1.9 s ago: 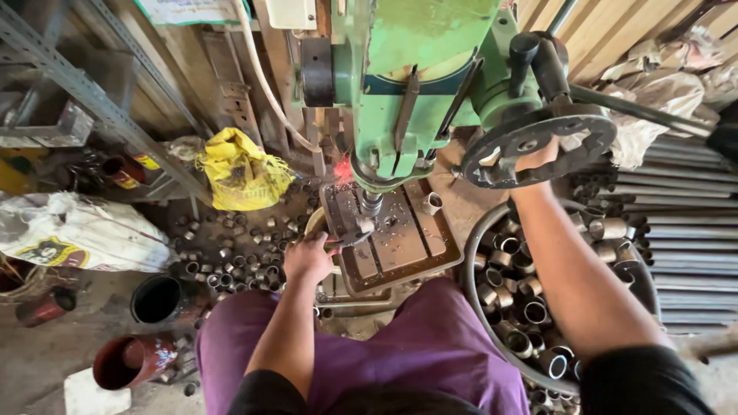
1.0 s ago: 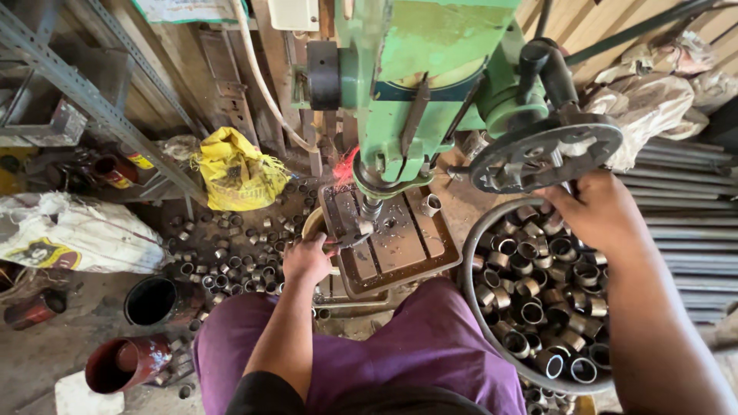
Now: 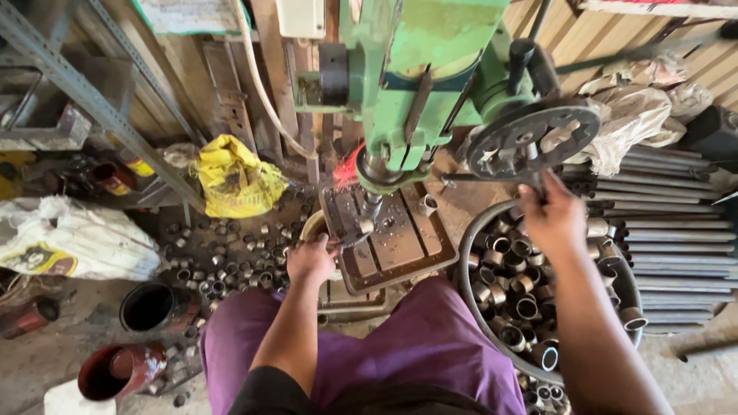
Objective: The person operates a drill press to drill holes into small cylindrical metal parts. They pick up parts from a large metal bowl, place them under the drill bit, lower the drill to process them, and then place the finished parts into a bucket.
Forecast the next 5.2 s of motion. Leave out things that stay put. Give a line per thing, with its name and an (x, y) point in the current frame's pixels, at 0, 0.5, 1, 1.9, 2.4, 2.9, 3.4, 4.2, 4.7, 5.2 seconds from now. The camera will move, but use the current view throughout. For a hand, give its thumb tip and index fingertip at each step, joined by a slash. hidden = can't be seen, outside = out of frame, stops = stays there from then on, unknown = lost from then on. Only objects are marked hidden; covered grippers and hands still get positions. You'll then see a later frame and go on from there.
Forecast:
metal gripping pliers: (348, 240) (340, 244) (315, 255) (382, 284) (407, 306) (406, 304) (347, 255) (345, 240) stops
short metal pipe sleeve: (366, 226) (358, 226) (332, 238) hidden hidden hidden hidden hidden hidden hidden
short metal pipe sleeve: hidden hidden hidden (512, 293) (444, 292) (440, 290) (367, 238) (361, 223) stops
left hand: (338, 250)/(326, 246) (329, 257)/(322, 247) (300, 271)/(306, 260) (354, 306)/(359, 292) (377, 334)/(386, 324) (378, 327)/(385, 322) (337, 262)/(329, 254) (331, 251)/(325, 237) stops
right hand: (524, 189)/(526, 177) (615, 203)/(723, 167) (633, 304)/(647, 292) (517, 296)/(520, 277) (448, 314)/(445, 275) (442, 306)/(443, 265) (518, 265)/(525, 246) (576, 171)/(573, 160) (543, 195)/(551, 182) (529, 187)/(531, 178)

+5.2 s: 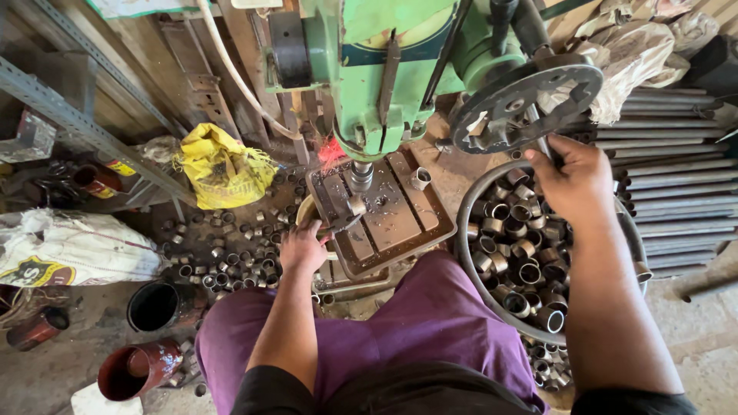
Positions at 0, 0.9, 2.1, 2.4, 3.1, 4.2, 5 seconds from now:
metal gripping pliers: (340, 225) (339, 224) (342, 222) (342, 221) (345, 222) (342, 225) (317, 236)
short metal pipe sleeve: (356, 205) (355, 206) (359, 205) (360, 203) (361, 206) (358, 207) (335, 216)
left hand: (328, 238)/(319, 223) (328, 236)/(318, 224) (333, 232)/(322, 228) (334, 232)/(324, 226) (335, 233)/(325, 226) (332, 234)/(319, 230) (299, 257)/(299, 239)
right hand: (527, 154)/(529, 143) (519, 154)/(526, 144) (558, 60)/(528, 54) outside (559, 140)/(555, 143) (593, 148)/(605, 122) (581, 230)/(588, 217)

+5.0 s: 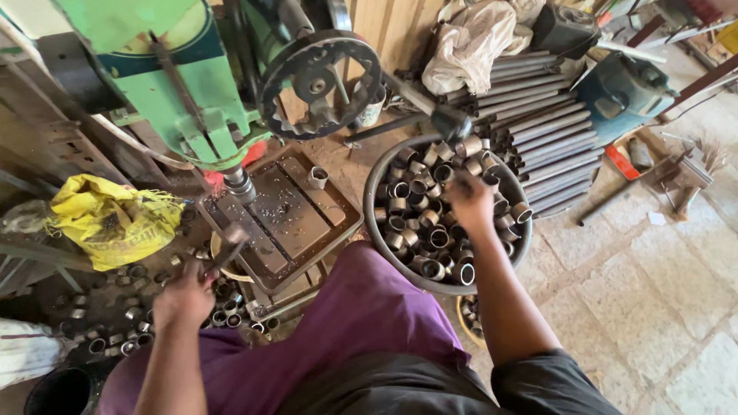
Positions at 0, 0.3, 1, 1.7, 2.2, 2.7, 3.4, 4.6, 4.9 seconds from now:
drill press feed wheel with lever handles: (319, 86) (319, 86) (319, 86) (319, 86) (319, 86) (339, 85) (350, 84) (355, 84) (360, 82)
metal gripping pliers: (220, 261) (181, 291) (279, 270) (298, 261) (262, 255) (247, 241) stops
short metal pipe sleeve: hidden (436, 212) (370, 230) (321, 243) (283, 235) (258, 219) stops
left hand: (204, 288)/(201, 269) (168, 312)/(157, 300) (256, 294)/(266, 280) (276, 300)/(288, 282) (248, 274)/(247, 264) (238, 252)/(227, 249) stops
right hand: (450, 185)/(454, 172) (430, 215)/(441, 201) (384, 226)/(363, 208) (336, 237)/(316, 237) (333, 213)/(325, 197) (414, 66)/(420, 36) (394, 120)/(391, 104) (370, 131)/(369, 123) (368, 129)/(366, 123)

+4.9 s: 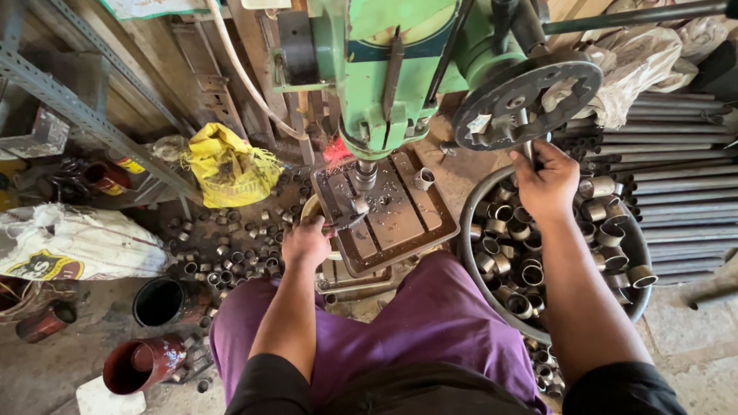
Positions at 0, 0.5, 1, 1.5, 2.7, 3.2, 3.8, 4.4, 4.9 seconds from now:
metal gripping pliers: (344, 222) (343, 223) (343, 221) (346, 220) (342, 224) (344, 226) (336, 227) (266, 256) (265, 254)
left hand: (332, 234)/(324, 229) (332, 233)/(323, 228) (324, 236)/(322, 226) (334, 229)/(324, 223) (329, 235)/(320, 226) (331, 238)/(322, 229) (323, 240)/(313, 233) (265, 273)/(243, 256) (272, 274)/(253, 260)
right hand: (515, 152)/(515, 146) (510, 150)/(511, 145) (512, 128)/(505, 137) outside (535, 150)/(534, 147) (561, 161)/(582, 141) (661, 213)/(728, 181) (537, 220)/(543, 205) (554, 218)/(553, 207)

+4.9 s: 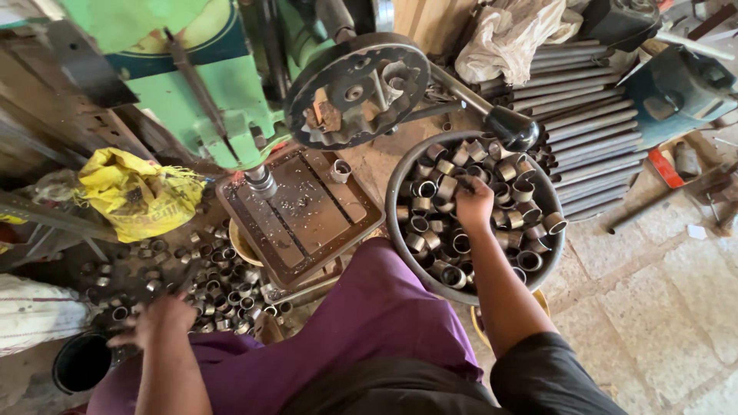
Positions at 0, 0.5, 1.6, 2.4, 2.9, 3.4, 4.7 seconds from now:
drill press feed wheel with lever handles: (357, 92) (357, 92) (357, 92) (385, 80) (381, 82) (379, 80) (398, 68)
metal gripping pliers: (184, 285) (284, 261) (280, 245) (260, 234) stops
short metal pipe sleeve: (464, 186) (366, 223) (300, 228) (271, 212) stops
left hand: (196, 303)/(173, 294) (263, 297)/(274, 287) (262, 274)/(259, 259) (248, 250)/(237, 243) stops
right hand: (459, 183)/(456, 174) (370, 231)/(361, 209) (329, 234)/(327, 209) (441, 100)/(455, 103) (410, 137)/(412, 117) (396, 133)/(397, 119) (393, 126)/(396, 111)

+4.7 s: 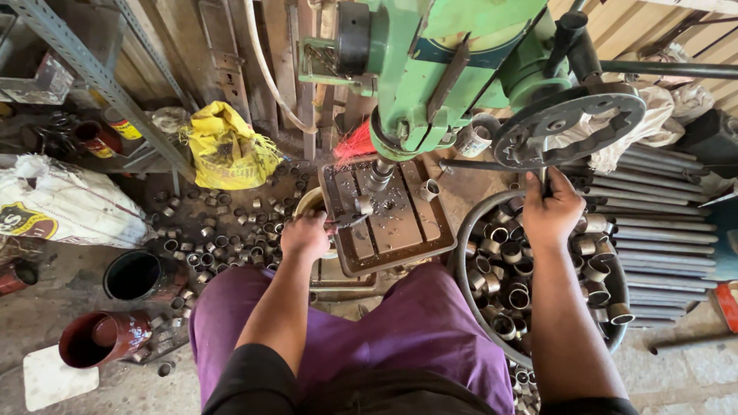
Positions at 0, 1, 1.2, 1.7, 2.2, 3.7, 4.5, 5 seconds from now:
drill press feed wheel with lever handles: (567, 127) (567, 136) (564, 137) (562, 129) (558, 135) (547, 127) stops
metal gripping pliers: (346, 220) (344, 222) (344, 220) (344, 217) (342, 221) (338, 216) (290, 237) (274, 228)
left hand: (332, 230)/(323, 222) (329, 231)/(322, 223) (326, 235)/(321, 222) (325, 230)/(321, 220) (327, 229)/(321, 219) (326, 229)/(319, 221) (275, 252)/(270, 238) (269, 255)/(263, 235)
right hand: (530, 175)/(539, 162) (585, 40)/(565, 36) (563, 37)/(561, 31) (586, 62)/(592, 15) (584, 107)/(594, 71) (641, 200)/outside (569, 263)/(567, 239) (558, 249)/(566, 248)

